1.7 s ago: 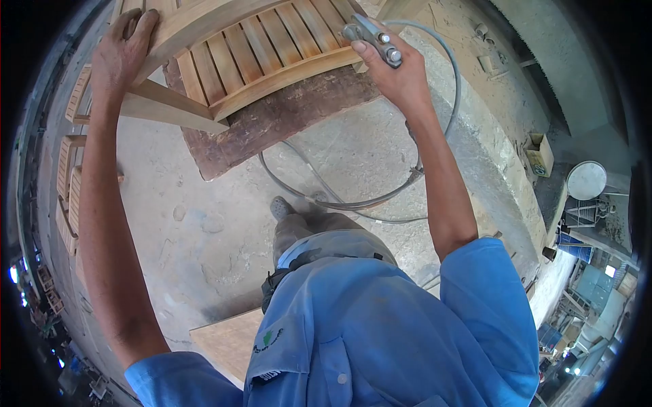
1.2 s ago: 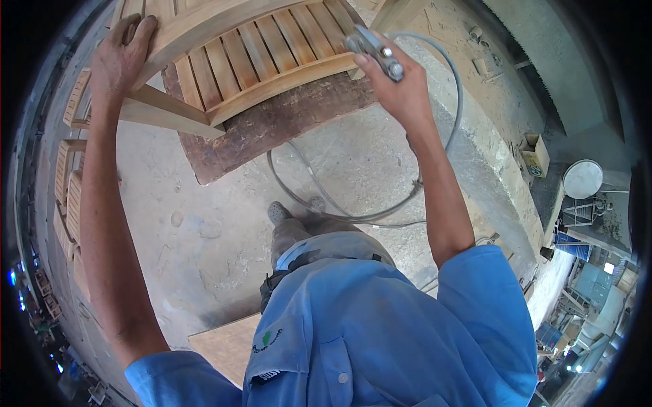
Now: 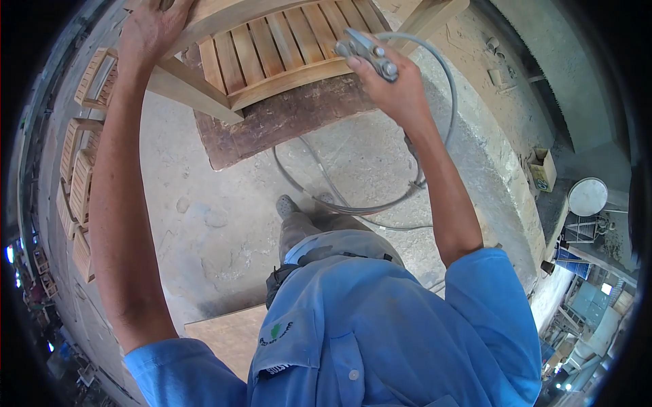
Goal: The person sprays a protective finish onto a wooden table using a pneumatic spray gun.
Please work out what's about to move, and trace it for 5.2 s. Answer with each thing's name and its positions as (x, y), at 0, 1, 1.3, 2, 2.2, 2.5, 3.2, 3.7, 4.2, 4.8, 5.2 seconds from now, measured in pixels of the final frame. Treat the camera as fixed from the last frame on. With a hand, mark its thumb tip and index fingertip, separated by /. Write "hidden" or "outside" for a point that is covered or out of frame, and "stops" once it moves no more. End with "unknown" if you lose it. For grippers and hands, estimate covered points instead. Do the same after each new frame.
silver pneumatic spray gun: (368, 54) (353, 68) (332, 25) (328, 69) (336, 46) (325, 66) (353, 129) (398, 152) (334, 173) (430, 258) (388, 156)
slatted wooden side table: (273, 39) (271, 35) (263, 32) (270, 40) (274, 42) (275, 42) (292, 46) (288, 52) (297, 59) (301, 28) (267, 25)
worn brown turntable board: (290, 109) (290, 109) (290, 109) (290, 109) (290, 109) (290, 109) (290, 109) (290, 109) (290, 109) (290, 109) (276, 100)
left hand: outside outside outside outside outside outside outside outside (213, 0)/outside (167, 78)/(176, 61) (188, 86)/(182, 69)
right hand: (350, 66)/(359, 40) (334, 79)/(343, 48) (308, 34)/(317, 13) (311, 84)/(316, 53) (319, 66)/(324, 38) (305, 78)/(309, 50) (347, 142)/(343, 113) (412, 182)/(381, 135) (326, 184)/(324, 169) (413, 256)/(438, 240) (364, 153)/(402, 141)

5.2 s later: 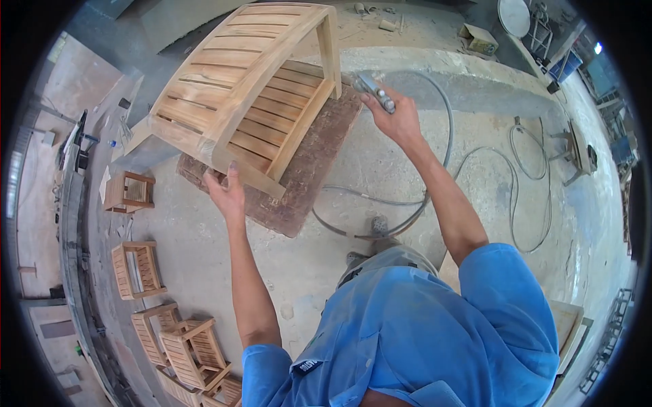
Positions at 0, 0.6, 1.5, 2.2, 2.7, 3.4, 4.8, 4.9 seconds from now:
silver pneumatic spray gun: (374, 92) (394, 47) (328, 7) (373, 79) (350, 90) (322, 118) (365, 81) (338, 71)
slatted wooden side table: (253, 97) (244, 87) (227, 77) (223, 75) (220, 79) (227, 75) (228, 86) (225, 87)
worn brown turntable board: (290, 153) (298, 142) (273, 138) (287, 132) (281, 139) stops
left hand: (234, 163)/(218, 162) (210, 150)/(206, 152) (169, 130)/(174, 128) (161, 115)/(169, 121) (175, 113)/(170, 124) (190, 110)/(182, 123) (174, 108)/(166, 110) (175, 110)/(166, 112)
right hand: (362, 98)/(372, 81) (385, 52)/(389, 41) (319, 12)/(321, 6) (364, 81)/(371, 71) (341, 95)/(350, 84) (317, 119)/(317, 119) (356, 82)/(361, 81) (329, 74)/(337, 65)

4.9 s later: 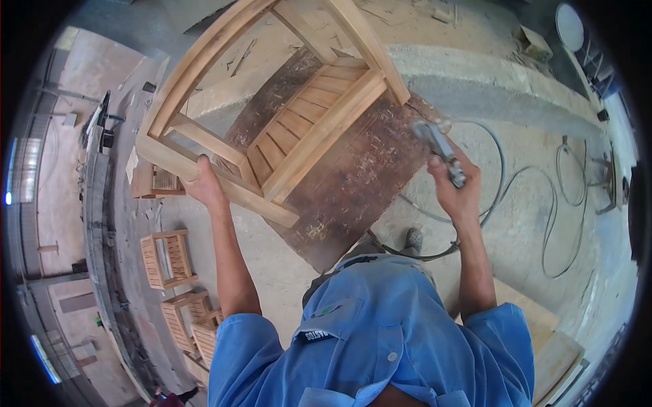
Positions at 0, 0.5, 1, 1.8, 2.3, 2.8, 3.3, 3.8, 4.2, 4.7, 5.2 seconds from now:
silver pneumatic spray gun: (440, 150) (378, 122) (344, 219) (458, 279) (480, 376) (437, 372) (507, 340) (533, 323) (495, 274) (468, 242) (455, 245)
slatted wooden side table: (267, 110) (274, 122) (292, 134) (294, 158) (282, 158) (287, 166) stops
worn brown turntable board: (331, 158) (335, 169) (351, 191) (350, 166) (340, 161) (335, 151) stops
left hand: (203, 156)/(191, 154) (219, 178)/(203, 178) (239, 203)/(233, 202) (315, 237)/(310, 216) (287, 259)/(281, 237) (318, 309)/(319, 305) (343, 335)/(344, 331) (349, 333)/(347, 328) (363, 337)/(361, 333) (368, 338)/(363, 335) (279, 277)/(252, 271)
right hand: (431, 156)/(438, 135) (364, 129)/(371, 117) (344, 235)/(337, 207) (460, 301)/(456, 264) (475, 392)/(482, 362) (430, 384)/(436, 358) (487, 363)/(504, 319) (513, 347)/(530, 303) (487, 286)/(494, 261) (463, 252)/(465, 229) (449, 258)/(446, 238)

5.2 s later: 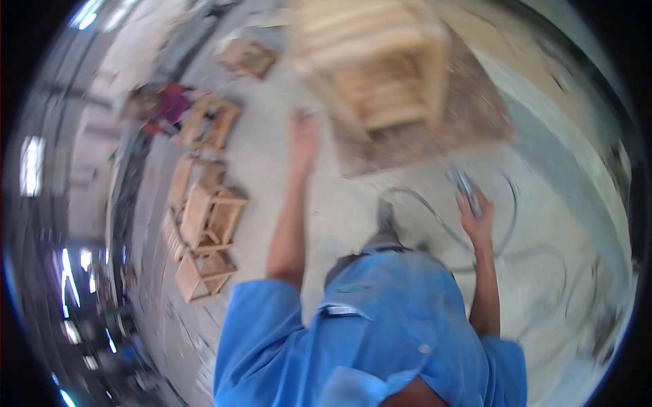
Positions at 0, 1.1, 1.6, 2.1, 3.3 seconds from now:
silver pneumatic spray gun: (468, 191) (385, 88) (365, 55) outside hidden
slatted wooden side table: (369, 63) (340, 15) (339, 8) outside hidden
left hand: (315, 122)/(298, 111) outside outside outside unknown
right hand: (457, 198)/(463, 181) (375, 102)/(391, 79) (356, 66)/(366, 48) outside unknown

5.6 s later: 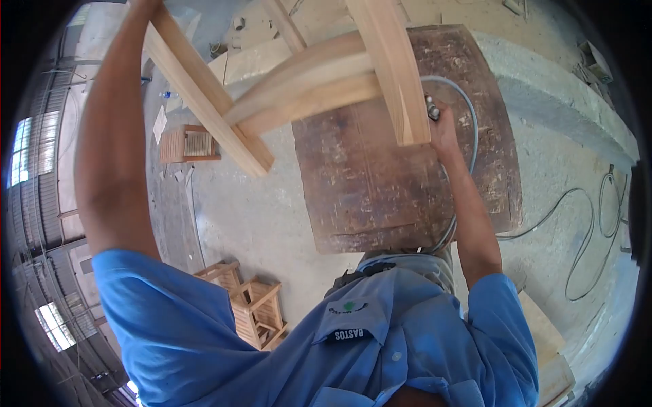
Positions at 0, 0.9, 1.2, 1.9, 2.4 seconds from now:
silver pneumatic spray gun: (431, 108) (418, 62) (458, 78) (468, 281) (465, 317)
slatted wooden side table: (290, 66) (405, 99) (374, 137) (393, 168) (422, 129)
worn brown turntable board: (402, 153) (402, 153) (402, 153) (402, 153) (431, 170)
right hand: (411, 101)/(411, 100) (412, 75)/(406, 56) (453, 94)/(444, 78) (463, 293)/(464, 269) (458, 332)/(465, 307)

